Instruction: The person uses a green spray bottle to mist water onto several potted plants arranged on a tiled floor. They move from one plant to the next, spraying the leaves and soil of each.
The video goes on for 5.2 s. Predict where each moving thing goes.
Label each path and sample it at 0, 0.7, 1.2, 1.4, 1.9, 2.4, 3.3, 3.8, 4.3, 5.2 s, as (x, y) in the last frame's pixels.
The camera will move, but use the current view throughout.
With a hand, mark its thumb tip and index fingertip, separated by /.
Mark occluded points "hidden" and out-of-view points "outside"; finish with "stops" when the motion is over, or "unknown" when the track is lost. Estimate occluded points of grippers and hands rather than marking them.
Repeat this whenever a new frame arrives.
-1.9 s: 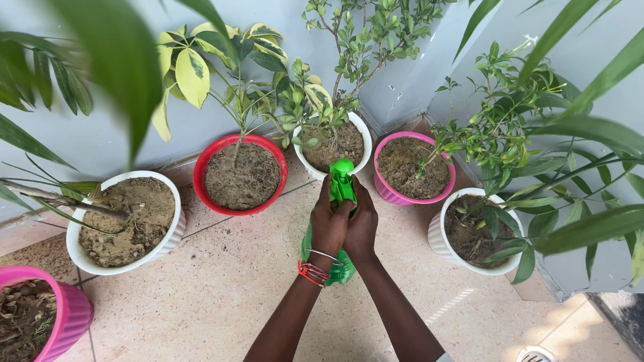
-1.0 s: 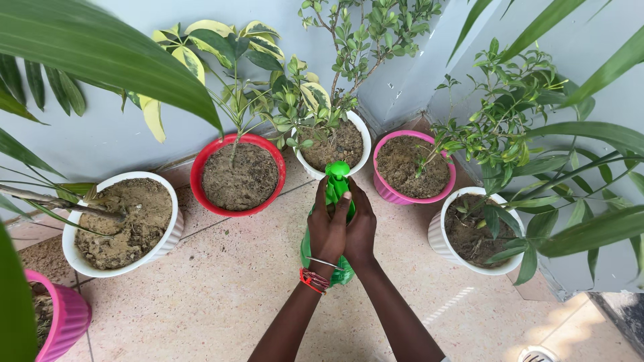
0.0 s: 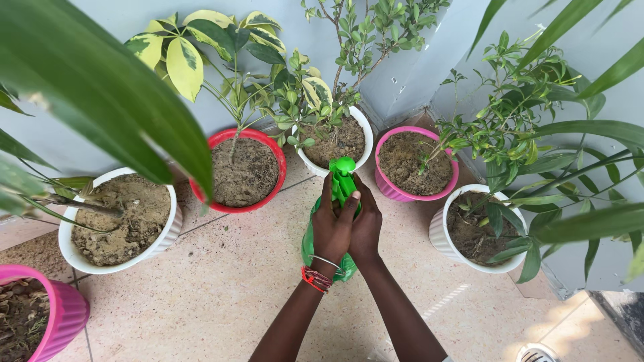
left hand: (356, 198)/(328, 174) (354, 203)/(329, 173) (356, 198)/(330, 171) (355, 204)/(330, 171) (353, 202)/(331, 171) (351, 205)/(332, 172) (356, 201)/(331, 173) (356, 203)/(332, 176) (353, 203)/(331, 172) (352, 211)/(331, 170)
right hand: (336, 202)/(355, 174) (338, 203)/(357, 175) (337, 202)/(357, 173) (338, 202)/(357, 174) (340, 204)/(357, 173) (339, 204)/(358, 174) (336, 205)/(358, 175) (336, 204)/(358, 175) (337, 203)/(358, 174) (345, 201)/(375, 171)

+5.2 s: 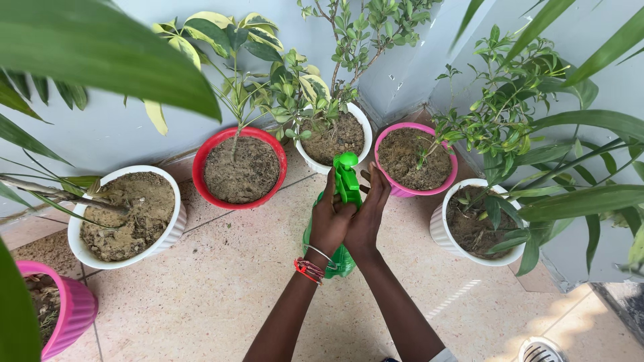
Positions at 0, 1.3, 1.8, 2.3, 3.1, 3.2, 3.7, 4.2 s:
right hand: (345, 195)/(374, 165) (336, 199)/(349, 182) (337, 201)/(346, 185) stops

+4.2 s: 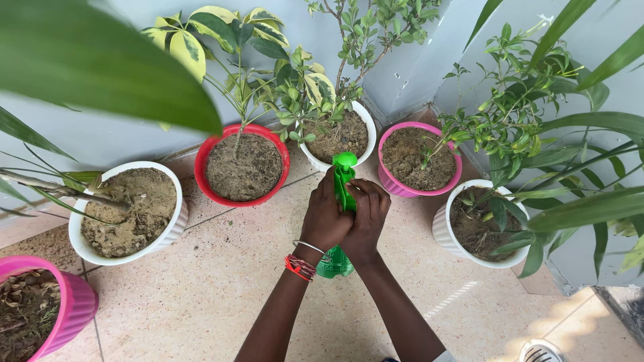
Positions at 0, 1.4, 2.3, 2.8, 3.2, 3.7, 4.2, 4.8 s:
green spray bottle: (345, 200) (270, 225) (271, 220) (270, 219) (272, 221) (273, 221) (276, 219) (278, 217)
left hand: (346, 211)/(333, 165) (277, 223)/(248, 192) (280, 224)/(250, 191) (280, 226)/(249, 190) (281, 224)/(252, 192) (283, 227)/(250, 193) (289, 216)/(266, 196) (288, 225)/(254, 191)
right hand: (339, 203)/(348, 187) (269, 226)/(271, 213) (267, 224)/(274, 212) (269, 222)/(275, 217) (270, 225)/(275, 212) (270, 227)/(273, 207) (278, 223)/(284, 213) (274, 221)/(279, 208)

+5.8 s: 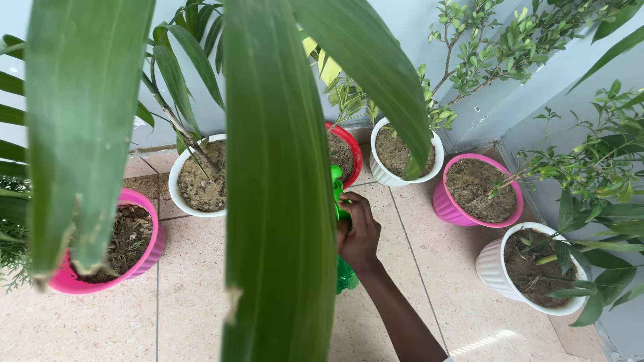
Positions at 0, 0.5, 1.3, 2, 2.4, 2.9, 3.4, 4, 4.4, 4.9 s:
right hand: (345, 215)/(342, 203) (330, 208)/(340, 205) stops

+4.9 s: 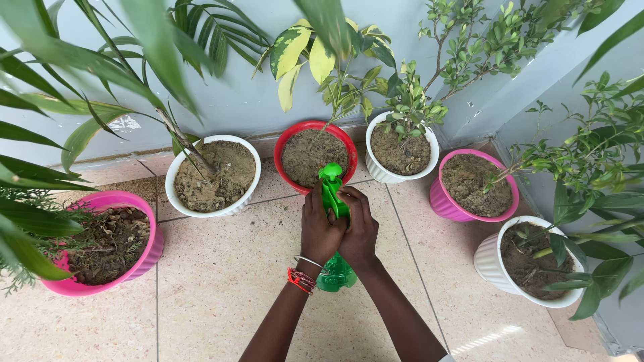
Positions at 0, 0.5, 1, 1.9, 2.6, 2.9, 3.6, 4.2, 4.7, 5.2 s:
green spray bottle: (336, 209) (334, 209) (334, 208) (221, 239) (217, 243) (225, 238) stops
left hand: (341, 217)/(319, 179) (339, 217)/(317, 179) (339, 218)/(318, 179) (235, 241)/(192, 217) (229, 248)/(191, 218) (234, 244)/(197, 214) (240, 243)/(205, 213) stops
right hand: (331, 210)/(340, 194) (329, 210)/(339, 198) (329, 209)/(339, 200) (221, 247)/(214, 230) (213, 249)/(209, 230) (220, 245)/(217, 229) (220, 246)/(223, 229) (218, 249)/(217, 231) (220, 246)/(220, 233) (223, 244)/(228, 236)

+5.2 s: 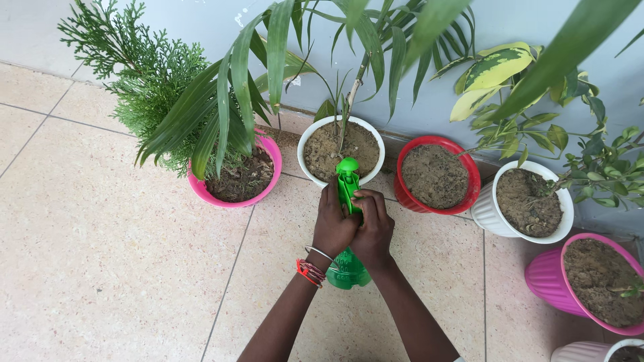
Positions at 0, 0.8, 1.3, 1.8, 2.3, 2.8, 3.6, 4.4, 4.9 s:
right hand: (346, 205)/(355, 200) (348, 205)/(364, 191) (348, 205)/(361, 192) (348, 205)/(359, 200) (347, 204)/(357, 199) (346, 204)/(360, 187) (346, 204)/(358, 191) (346, 204)/(356, 201) (345, 204)/(358, 197)

